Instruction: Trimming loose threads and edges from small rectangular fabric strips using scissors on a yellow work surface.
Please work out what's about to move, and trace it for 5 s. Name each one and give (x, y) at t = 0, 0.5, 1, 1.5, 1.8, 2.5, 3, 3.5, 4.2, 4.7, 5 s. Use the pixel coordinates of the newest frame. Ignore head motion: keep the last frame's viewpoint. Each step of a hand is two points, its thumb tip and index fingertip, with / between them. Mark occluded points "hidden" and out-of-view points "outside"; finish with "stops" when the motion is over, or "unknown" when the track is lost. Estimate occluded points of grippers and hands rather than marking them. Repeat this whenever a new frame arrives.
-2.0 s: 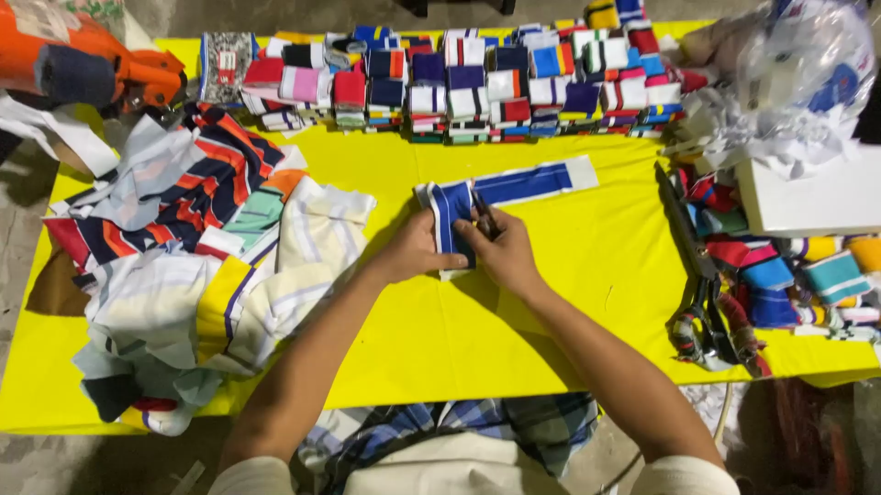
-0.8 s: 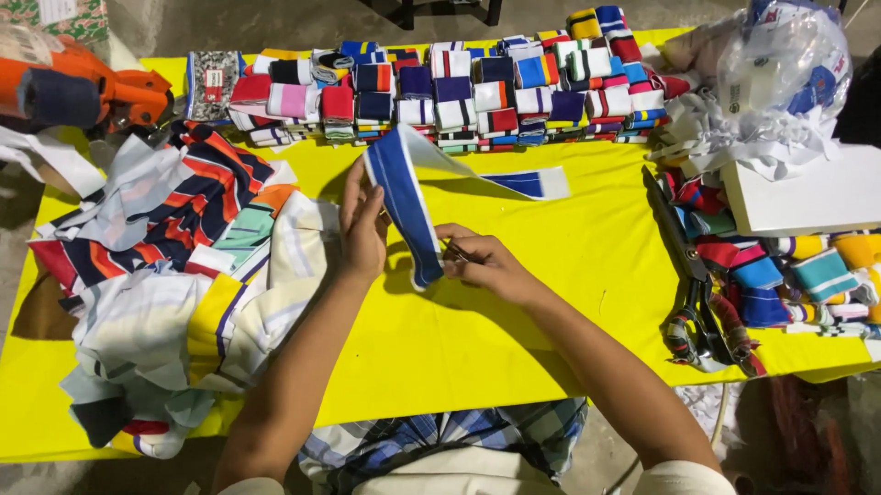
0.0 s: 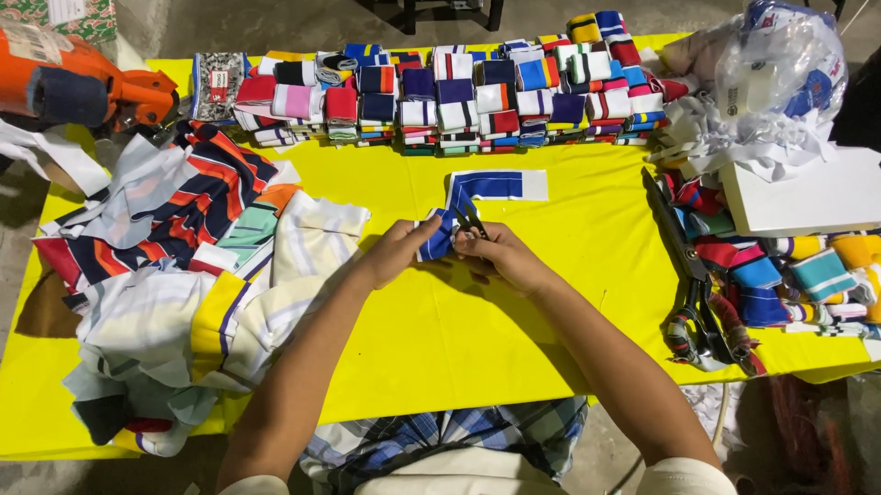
blue and white fabric strip: (443, 227) (434, 224) (428, 220) (415, 208) (412, 208) (416, 209) (416, 209) (421, 211) stops
small black thread snips: (472, 224) (469, 229) (481, 212) (461, 222) (452, 229) (459, 231) (459, 239) (456, 240) (460, 242) stops
left hand: (432, 221)/(432, 254) (416, 194)/(421, 239) (432, 223)/(425, 200) (418, 214)/(400, 183) (419, 216)/(399, 182) (426, 220)/(405, 181) (422, 214)/(405, 182) (430, 223)/(415, 187) (429, 230)/(412, 192) stops
right hand: (458, 244)/(459, 254) (448, 244)/(451, 253) (463, 214)/(461, 221) (465, 222)/(454, 219) (456, 237)/(450, 230) (460, 228)/(452, 233) (455, 233)/(445, 237) (452, 236)/(443, 239) (456, 231)/(445, 233) stops

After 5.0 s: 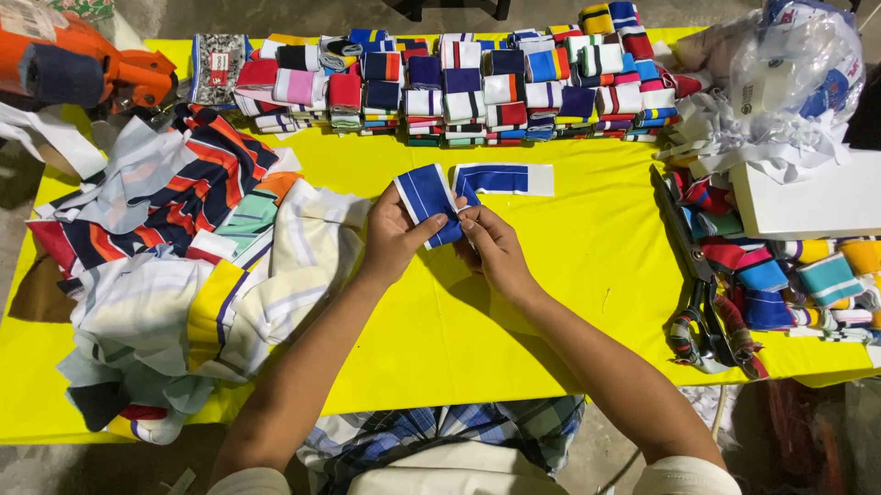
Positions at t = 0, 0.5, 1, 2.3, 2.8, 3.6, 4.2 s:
blue and white fabric strip: (431, 205) (430, 206) (433, 207) (439, 208) (440, 209) (445, 221) (432, 259)
small black thread snips: (465, 239) (464, 240) (469, 240) (471, 239) (473, 241) (482, 221) (508, 224)
left hand: (437, 220)/(422, 188) (435, 220)/(423, 191) (438, 222)/(427, 191) (447, 230)/(432, 186) (448, 231)/(435, 188) (468, 255)/(462, 201) (393, 171)/(421, 190)
right hand: (465, 222)/(453, 225) (464, 221)/(451, 223) (466, 219)/(453, 225) (467, 218)/(457, 226) (467, 218)/(458, 228) (456, 231)/(460, 241) (477, 239)/(485, 248)

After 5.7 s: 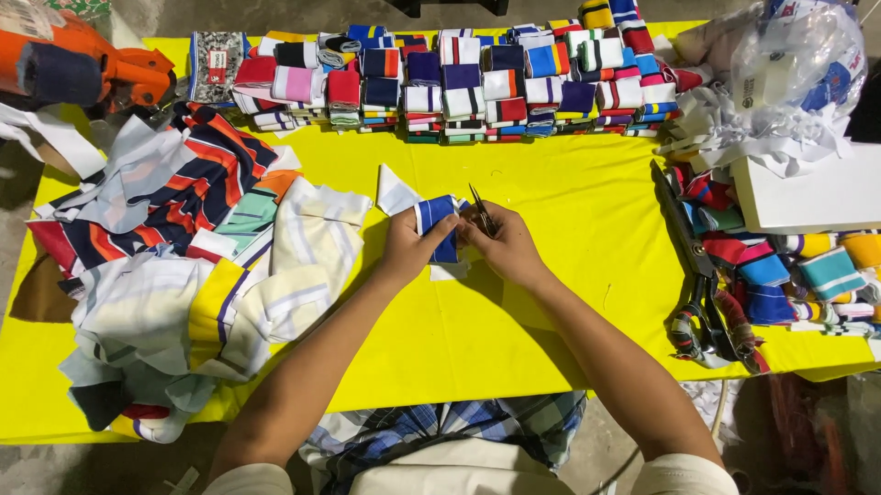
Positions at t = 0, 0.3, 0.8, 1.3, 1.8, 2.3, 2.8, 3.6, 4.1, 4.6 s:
blue and white fabric strip: (438, 227) (436, 226) (433, 228) (433, 228) (437, 229) (444, 226) (446, 232) (436, 225) (398, 203) (409, 209)
small black thread snips: (483, 213) (480, 214) (476, 216) (476, 217) (473, 221) (479, 215) (485, 214) (488, 206) (450, 236) (448, 237)
left hand: (448, 221)/(448, 227) (446, 217)/(445, 224) (441, 227)/(442, 222) (442, 227)/(443, 222) (428, 219)/(438, 222) (436, 224)/(449, 209) (438, 220)/(451, 224) (425, 211)/(434, 224) (410, 212)/(392, 181) (432, 226)/(413, 190)
right hand: (459, 227)/(459, 229) (460, 228)/(458, 232) (454, 232)/(451, 235) (458, 231)/(456, 236) (456, 237)/(456, 241) (455, 224)/(464, 235) (463, 227)/(465, 232) (472, 210)/(464, 203) (457, 225)/(438, 235) (456, 227)/(438, 240)

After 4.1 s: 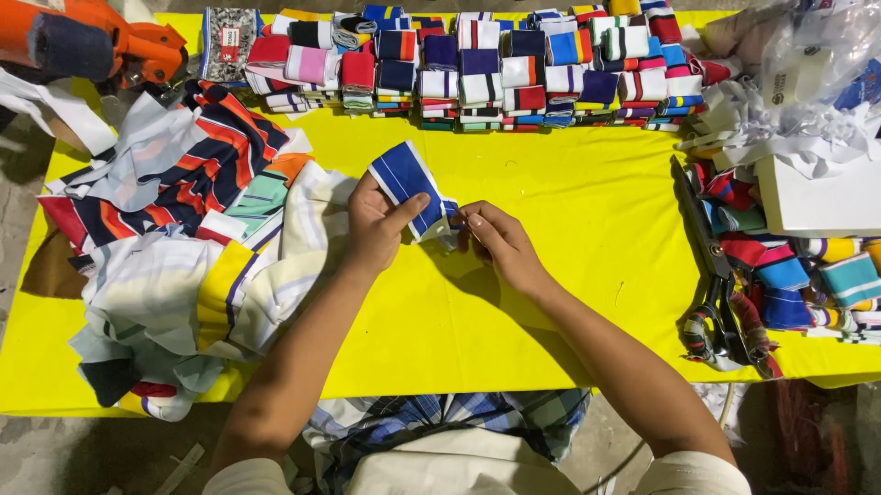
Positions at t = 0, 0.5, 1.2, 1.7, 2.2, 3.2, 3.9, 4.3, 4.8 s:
blue and white fabric strip: (412, 191) (422, 197) (437, 206) (438, 207) (438, 206) (440, 209) (441, 209) (443, 210) (447, 213)
left hand: (423, 200)/(406, 168) (446, 216)/(428, 178) (445, 230)/(430, 193) (447, 231)/(434, 195) (457, 231)/(441, 194) (452, 235)/(437, 196) (458, 236)/(443, 197) (461, 237)/(445, 200) (465, 241)/(450, 202)
right hand: (471, 216)/(451, 225) (470, 217)/(451, 230) (473, 211)/(459, 226) (475, 210)/(460, 225) (474, 212)/(460, 224) (476, 211)/(465, 231) (475, 210)/(467, 233) stops

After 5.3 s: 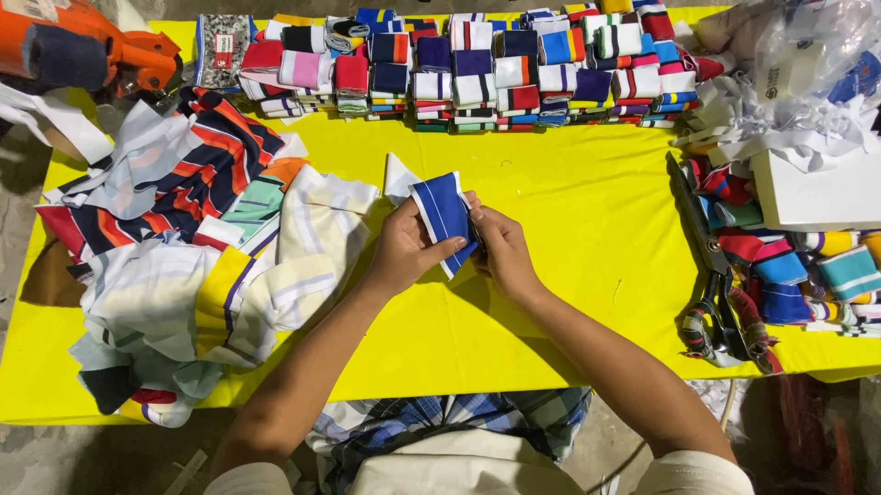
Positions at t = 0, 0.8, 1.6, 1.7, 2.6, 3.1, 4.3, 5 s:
blue and white fabric strip: (445, 217) (449, 221) (427, 204) (438, 212) (457, 247) (452, 238) (423, 218) (434, 218)
small black thread snips: (476, 232) (479, 236) (513, 190) (529, 186) (498, 218) (493, 213) (456, 223) (463, 224)
left hand: (467, 246)/(451, 202) (465, 250)/(453, 205) (449, 238)/(434, 185) (455, 248)/(442, 199) (443, 222)/(484, 231) (467, 230)/(484, 227) (430, 209)/(422, 190) (450, 236)/(442, 203)
right hand: (474, 206)/(470, 235) (476, 206)/(471, 238) (509, 185)/(497, 200) (505, 186)/(503, 185) (467, 236)/(473, 239) (463, 229)/(470, 235) (462, 214)/(459, 250) (467, 213)/(467, 247)

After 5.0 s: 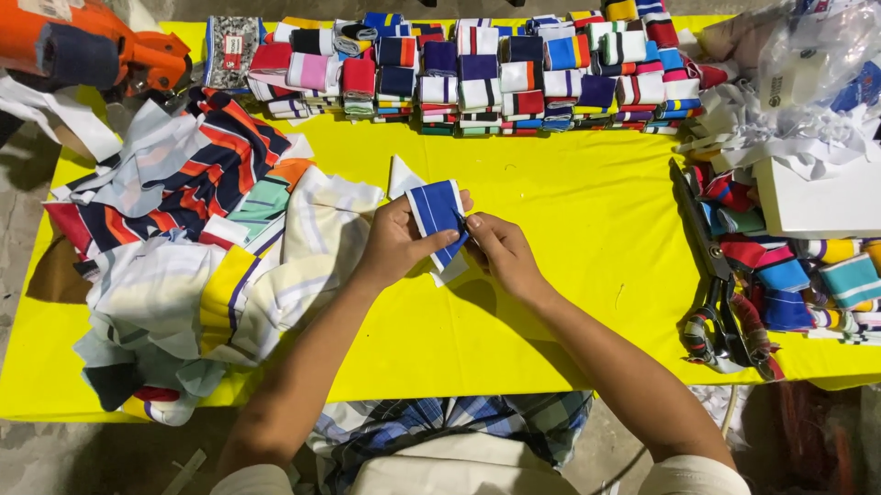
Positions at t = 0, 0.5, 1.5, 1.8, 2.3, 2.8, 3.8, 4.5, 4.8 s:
blue and white fabric strip: (438, 220) (432, 215) (431, 213) (432, 212) (426, 209) (448, 215) (423, 210) (422, 203) (450, 223)
small black thread snips: (467, 227) (463, 227) (464, 232) (465, 232) (466, 236) (502, 214) (493, 214) (534, 191) (495, 212)
left hand: (453, 238)/(446, 206) (457, 234)/(450, 200) (456, 230)/(447, 201) (454, 232)/(445, 205) (449, 223)/(440, 195) (468, 248)/(460, 196) (421, 205)/(417, 188) (434, 219)/(422, 194) (465, 240)/(458, 206)
right hand: (471, 216)/(470, 249) (470, 219)/(460, 250) (469, 220)/(459, 249) (469, 219)/(460, 249) (469, 218)/(460, 247) (469, 219)/(473, 197) (467, 227)/(468, 228) (500, 191)/(500, 183) (473, 225)/(472, 219)

